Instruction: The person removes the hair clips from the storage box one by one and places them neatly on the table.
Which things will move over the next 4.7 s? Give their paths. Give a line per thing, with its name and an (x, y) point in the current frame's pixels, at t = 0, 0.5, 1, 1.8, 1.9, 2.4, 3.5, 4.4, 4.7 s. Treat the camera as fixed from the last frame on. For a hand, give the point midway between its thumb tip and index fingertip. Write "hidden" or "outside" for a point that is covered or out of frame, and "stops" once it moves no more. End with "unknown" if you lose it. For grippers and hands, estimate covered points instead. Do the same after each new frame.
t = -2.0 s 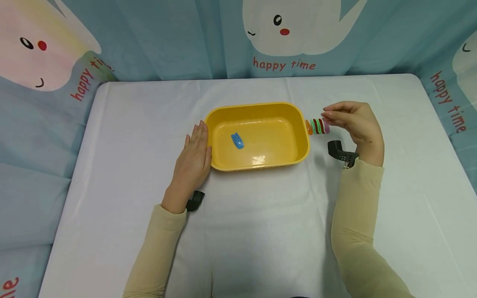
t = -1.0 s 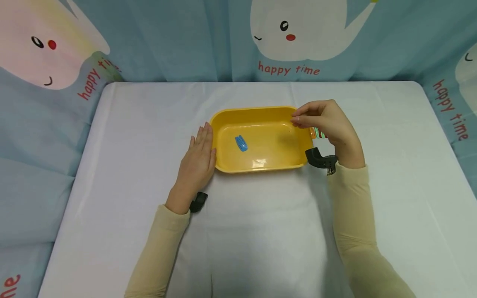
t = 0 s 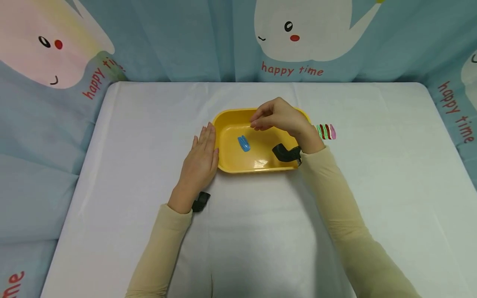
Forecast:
blue hair clip: (245, 143) (245, 143) (245, 143) (246, 143) (246, 143) (252, 143) (260, 139) (266, 135) (269, 134)
right hand: (249, 122) (243, 131) (243, 139) (240, 145) (241, 144) (246, 143) (255, 142) (263, 136) (268, 134)

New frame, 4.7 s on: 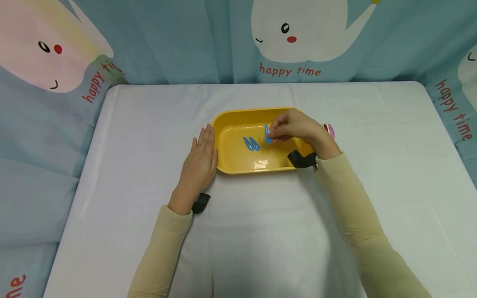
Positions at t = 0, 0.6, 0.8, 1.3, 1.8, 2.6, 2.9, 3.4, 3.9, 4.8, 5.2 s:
blue hair clip: (268, 134) (276, 129) (282, 126) (295, 124) (304, 121) (315, 117) (319, 116) (325, 118) (328, 119) (334, 123) (336, 126)
right hand: (266, 134) (275, 129) (280, 126) (294, 124) (302, 122) (314, 118) (319, 117) (324, 118) (328, 121) (333, 123) (336, 127)

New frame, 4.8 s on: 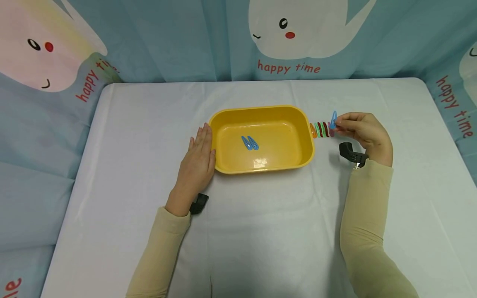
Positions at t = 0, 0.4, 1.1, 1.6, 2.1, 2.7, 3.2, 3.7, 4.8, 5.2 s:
right hand: (333, 122) (336, 125) (335, 127) (333, 127) (333, 127) (336, 128) (338, 127) (339, 126) (333, 116) (327, 112)

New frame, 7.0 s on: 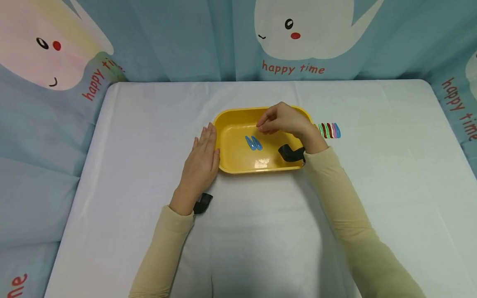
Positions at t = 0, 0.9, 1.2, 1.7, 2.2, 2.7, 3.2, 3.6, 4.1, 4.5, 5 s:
blue hair clip: (257, 142) (257, 142) (257, 143) (258, 143) (260, 143) (259, 142) (261, 139) (268, 136) (281, 133) (290, 132) (304, 126)
right hand: (255, 127) (254, 139) (254, 141) (252, 142) (253, 143) (254, 140) (257, 137) (265, 134) (279, 133) (287, 131) (301, 124)

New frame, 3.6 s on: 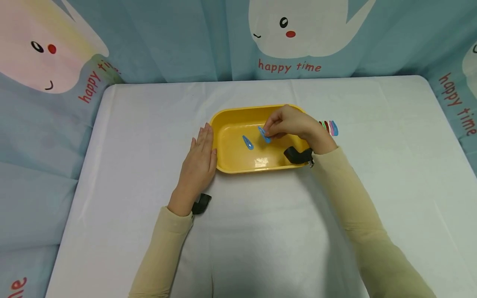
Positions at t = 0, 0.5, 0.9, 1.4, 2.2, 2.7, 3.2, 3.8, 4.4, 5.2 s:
blue hair clip: (265, 135) (277, 132) (287, 131) (300, 125) (327, 116) (338, 116) (342, 118) (338, 122) (338, 126) (340, 128)
right hand: (261, 133) (275, 132) (283, 130) (297, 122) (324, 115) (335, 114) (341, 116) (337, 121) (337, 125) (337, 125)

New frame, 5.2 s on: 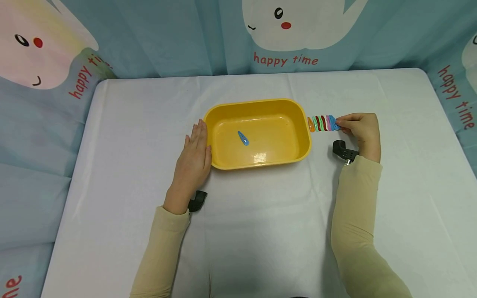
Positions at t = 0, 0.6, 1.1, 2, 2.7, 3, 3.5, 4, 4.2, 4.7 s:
right hand: (333, 120) (335, 120) (338, 119) (330, 114) (317, 107) (310, 108) (287, 115) (260, 118) (252, 119) (244, 124)

